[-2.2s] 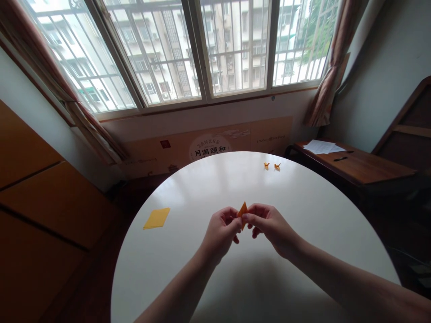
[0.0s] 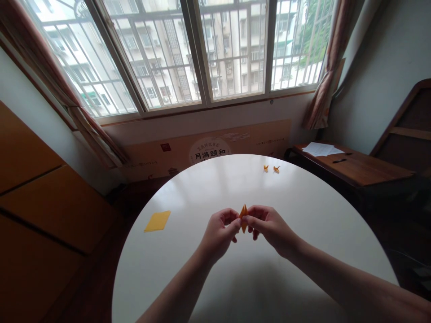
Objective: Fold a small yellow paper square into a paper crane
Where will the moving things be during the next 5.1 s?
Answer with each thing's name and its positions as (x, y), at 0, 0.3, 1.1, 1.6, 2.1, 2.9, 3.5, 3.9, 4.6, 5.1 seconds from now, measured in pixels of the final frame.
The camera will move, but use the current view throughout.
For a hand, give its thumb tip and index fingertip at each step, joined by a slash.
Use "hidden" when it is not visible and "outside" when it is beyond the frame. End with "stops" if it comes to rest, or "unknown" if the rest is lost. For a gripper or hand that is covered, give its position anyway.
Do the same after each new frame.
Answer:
partly folded yellow paper crane: (244, 217) (244, 217) (245, 214) (246, 209) (243, 208) (239, 212) (240, 215) (242, 216) stops
left hand: (244, 220)/(241, 225) (243, 220)/(242, 227) (243, 220)/(244, 225) (243, 221)/(246, 222) (241, 218)/(246, 210) (245, 216)/(244, 216) (241, 213)/(240, 217) (241, 214)/(242, 219) (245, 215)/(243, 221) (243, 219)/(245, 217)
right hand: (241, 218)/(241, 222) (241, 217)/(241, 222) (242, 214)/(241, 218) (244, 210)/(245, 215) (243, 212)/(242, 209) (241, 215)/(243, 211) (239, 217)/(237, 218) (240, 218)/(239, 219) (242, 216)/(241, 219) (243, 218)/(242, 222)

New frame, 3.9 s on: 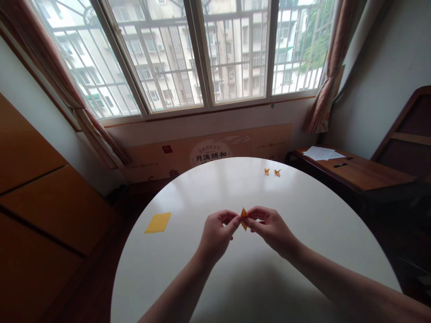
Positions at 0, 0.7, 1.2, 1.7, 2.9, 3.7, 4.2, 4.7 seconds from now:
right hand: (241, 221)/(241, 221) (244, 219)/(243, 221) (244, 221)/(244, 224) (244, 221)/(242, 224) (247, 213)/(244, 219) (246, 217)/(243, 219) (246, 218)/(244, 220) (245, 222)/(243, 227)

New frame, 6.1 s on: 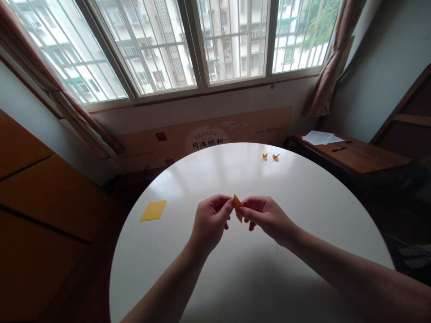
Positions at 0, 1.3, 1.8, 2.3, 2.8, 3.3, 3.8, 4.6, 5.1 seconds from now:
partly folded yellow paper crane: (238, 207) (244, 201) (241, 198) (243, 203) (241, 204) (240, 203) (241, 203) (243, 202) (241, 206)
left hand: (236, 200)/(237, 206) (236, 206)/(240, 202) (241, 204)/(238, 205) (242, 203)/(242, 207) (244, 206)/(239, 207) (242, 202)/(240, 205) stops
right hand: (236, 211)/(234, 214) (240, 205)/(240, 208) (238, 206)/(235, 205) (240, 205)/(237, 207) (238, 209)/(235, 211) (239, 207)/(236, 211) (239, 208)/(235, 207) (241, 205)/(237, 206) (240, 208)/(235, 209)

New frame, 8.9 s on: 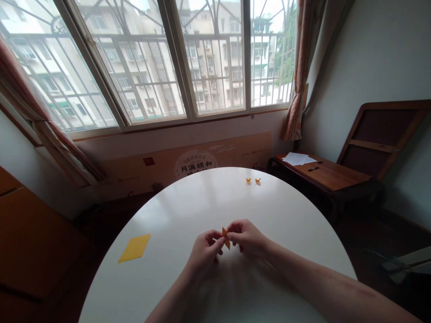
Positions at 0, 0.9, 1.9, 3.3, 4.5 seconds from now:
left hand: (230, 237)/(227, 241) (223, 233)/(222, 236) (224, 238)/(225, 240) (219, 238)/(224, 233) (220, 235)/(224, 233)

